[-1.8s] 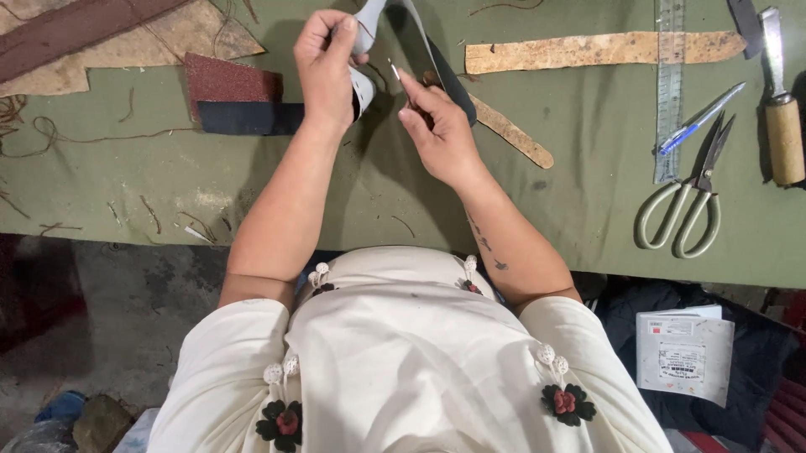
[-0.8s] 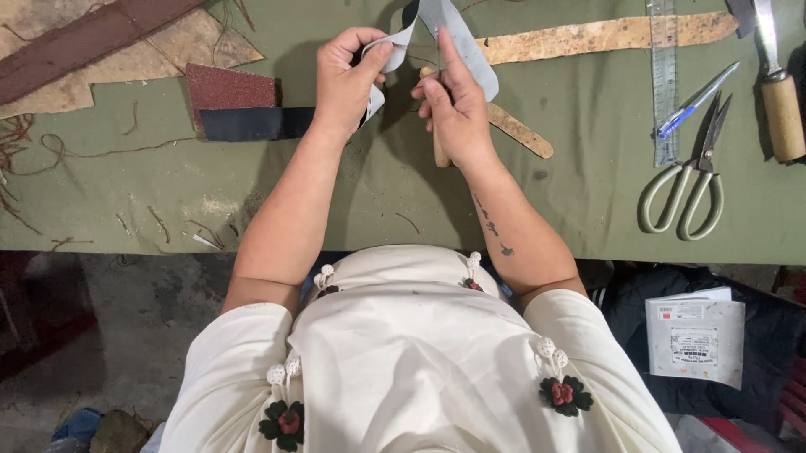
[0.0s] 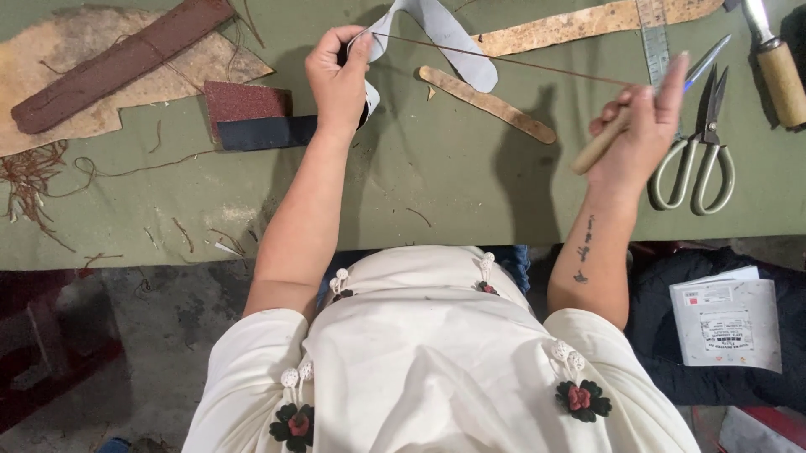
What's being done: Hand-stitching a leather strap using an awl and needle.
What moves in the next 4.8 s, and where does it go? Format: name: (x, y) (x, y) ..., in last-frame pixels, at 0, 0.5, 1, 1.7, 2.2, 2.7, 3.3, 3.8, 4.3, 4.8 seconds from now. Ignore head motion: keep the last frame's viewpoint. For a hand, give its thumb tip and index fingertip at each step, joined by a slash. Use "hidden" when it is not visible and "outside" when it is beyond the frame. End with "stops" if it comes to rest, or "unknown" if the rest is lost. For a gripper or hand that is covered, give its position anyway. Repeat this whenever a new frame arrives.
black leather strap with grey underside: (379, 38) (401, 42) (367, 61) (367, 61) (367, 61) (367, 61) (367, 61) (367, 61) (372, 74) (243, 96)
wooden-handled awl: (615, 132) (629, 135) (503, 67) (474, 90) (477, 88) (477, 83) (479, 83) (486, 87) (486, 89) (614, 183)
brown stitching thread: (504, 59) (531, 104) (407, 46) stops
left hand: (367, 35)/(370, 38) (396, 61)/(396, 65) (502, 150)/(507, 135) unknown
right hand: (640, 88)/(684, 57) (673, 81)/(717, 57) (491, 48)/(509, 12) (472, 51)/(479, 18) (474, 45)/(482, 14) (478, 38)/(490, 5) (480, 42)/(493, 8) (483, 43)/(495, 10) (489, 45)/(484, 31) (612, 140)/(640, 110)

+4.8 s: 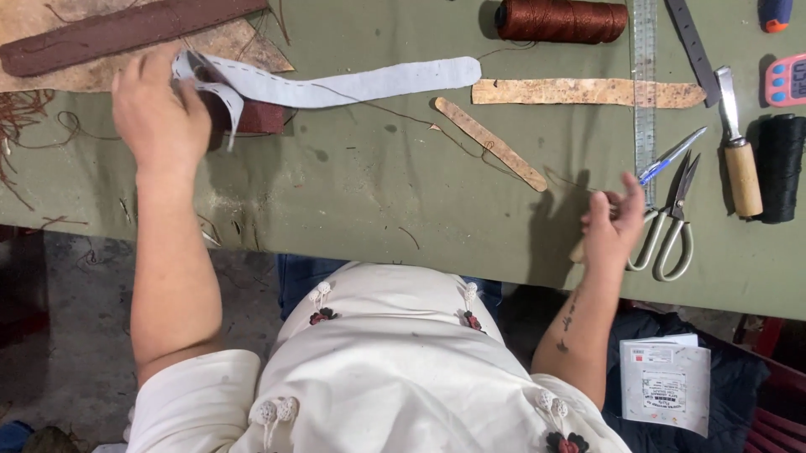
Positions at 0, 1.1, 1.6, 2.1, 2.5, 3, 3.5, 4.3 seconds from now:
black leather strap with grey underside: (258, 83) (308, 95) (289, 95) outside (423, 123) (426, 142) (446, 151) (490, 86)
wooden-handled awl: (592, 235) hidden hidden (602, 237) (466, 148) (457, 175) (458, 171) (554, 125)
brown stitching thread: (435, 127) (435, 127) (435, 127) (395, 135) hidden hidden hidden (415, 140)
left hand: (185, 80)/(181, 50) (300, 96)/(302, 72) (263, 103)/(282, 78) outside (412, 95)/(430, 104) (443, 106)/(455, 119) (462, 129)/(469, 129) (378, 101)/(385, 71)

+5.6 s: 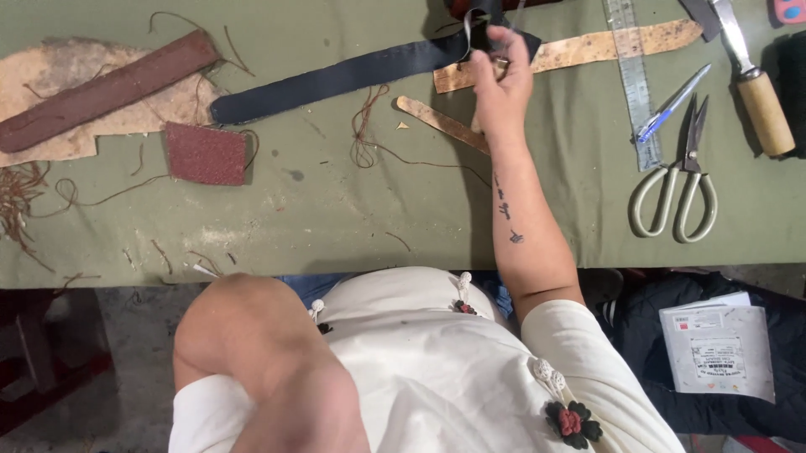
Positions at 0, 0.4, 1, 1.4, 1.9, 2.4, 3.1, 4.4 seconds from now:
black leather strap with grey underside: (403, 60) (403, 60) (403, 60) (403, 60) (392, 57) (383, 55) stops
wooden-handled awl: (494, 78) (495, 66) (502, 68) (492, 63) (401, 102) (400, 111) stops
right hand: (482, 54)/(490, 32) (482, 48)/(485, 31) (492, 39)/(494, 25) (492, 55)/(508, 23) (400, 113)/(397, 77) (395, 119)/(390, 86) stops

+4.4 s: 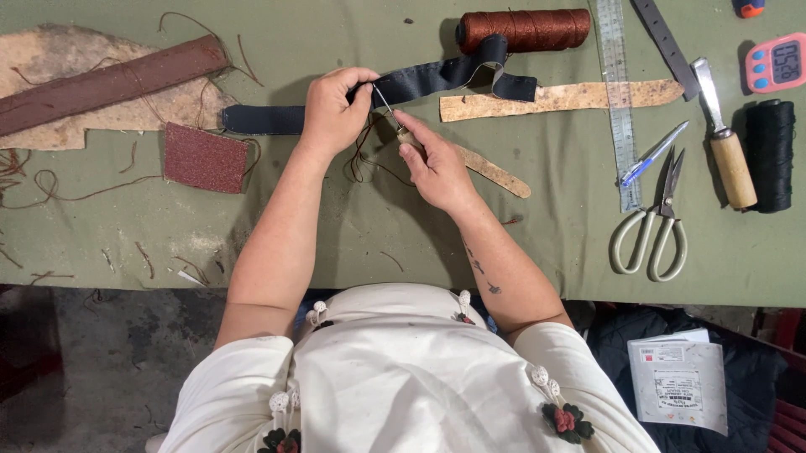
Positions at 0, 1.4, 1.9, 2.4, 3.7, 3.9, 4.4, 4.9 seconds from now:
wooden-handled awl: (405, 136) (402, 138) (401, 138) (406, 128) (416, 131) (415, 130) (418, 123) (417, 123)
brown stitching thread: (360, 160) (360, 160) (360, 160) (360, 160) (360, 160) (360, 160) (386, 83) (216, 109)
left hand: (367, 84)/(378, 77) (376, 88)/(379, 93) (376, 89)/(379, 93) (392, 92)/(389, 85) (331, 112)/(331, 98) (374, 77)/(395, 66) (359, 95)/(363, 95) (20, 159)/(18, 151)
right hand: (405, 146)/(396, 114) (400, 149)/(396, 119) (400, 148)/(395, 119) (406, 131)/(398, 101) (404, 137)/(408, 109) (402, 136)/(404, 109) (407, 128)/(410, 103) (406, 125)/(408, 101)

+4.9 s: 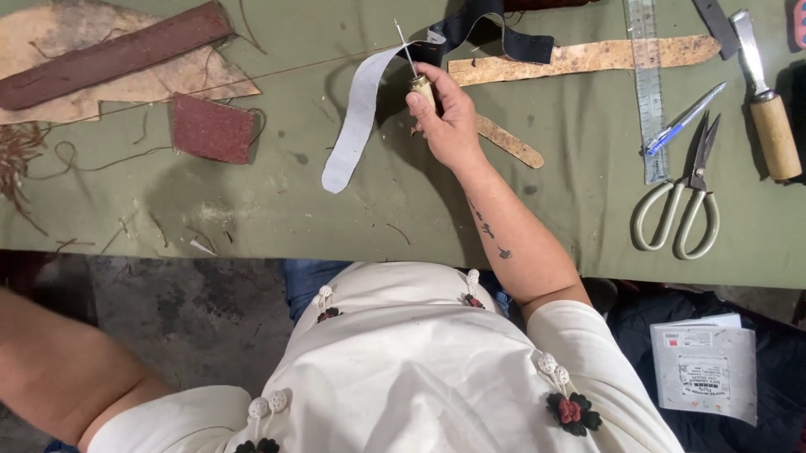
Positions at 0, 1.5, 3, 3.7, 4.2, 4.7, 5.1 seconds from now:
black leather strap with grey underside: (413, 52) (416, 52) (431, 47) (427, 51) (418, 50) (415, 49) (417, 56)
brown stitching thread: (227, 86) (237, 47) (271, 67) stops
left hand: (42, 134)/(41, 127) (378, 6)/(385, 20) (403, 49)/(402, 49) (398, 44)/(399, 55) (388, 38)/(389, 51) stops
right hand: (410, 95)/(413, 69) (409, 94)/(409, 67) (416, 94)/(419, 76) (415, 97)/(411, 57) (413, 107)/(412, 68) (413, 110)/(409, 73) (418, 114)/(415, 71)

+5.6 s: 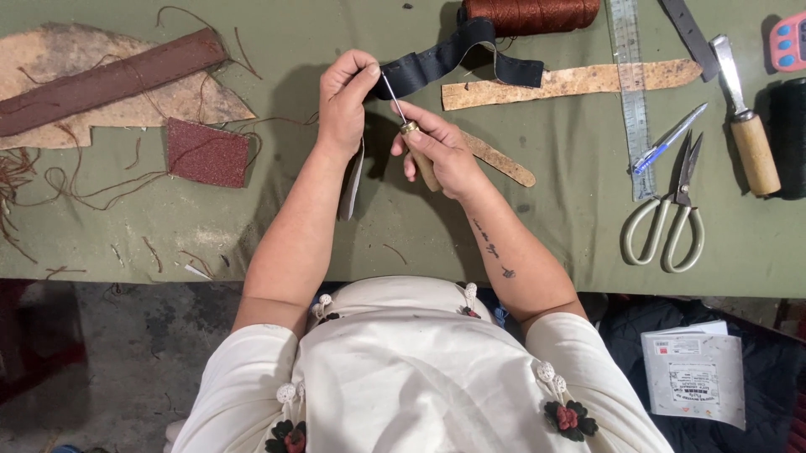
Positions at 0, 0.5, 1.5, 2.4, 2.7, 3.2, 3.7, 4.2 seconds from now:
wooden-handled awl: (414, 141) (410, 130) (411, 126) (432, 124) (426, 122) (431, 117) (511, 137) (657, 201)
brown stitching thread: (271, 118) (271, 118) (271, 118) (271, 118) (271, 118) (265, 139) (445, 100) (528, 149)
left hand: (375, 65)/(374, 81) (378, 67)/(382, 76) (374, 66)/(373, 80) (389, 76)/(397, 79) (392, 77)/(398, 76) (399, 87)/(400, 93) (392, 83)/(394, 91) (389, 84)/(392, 90)
right hand: (410, 133)/(395, 104) (405, 136)/(400, 102) (407, 135)/(401, 101) (423, 118)/(416, 99) (416, 121)/(413, 101) (422, 117)/(431, 82) (513, 110)/(531, 70) (684, 179)/(716, 153)

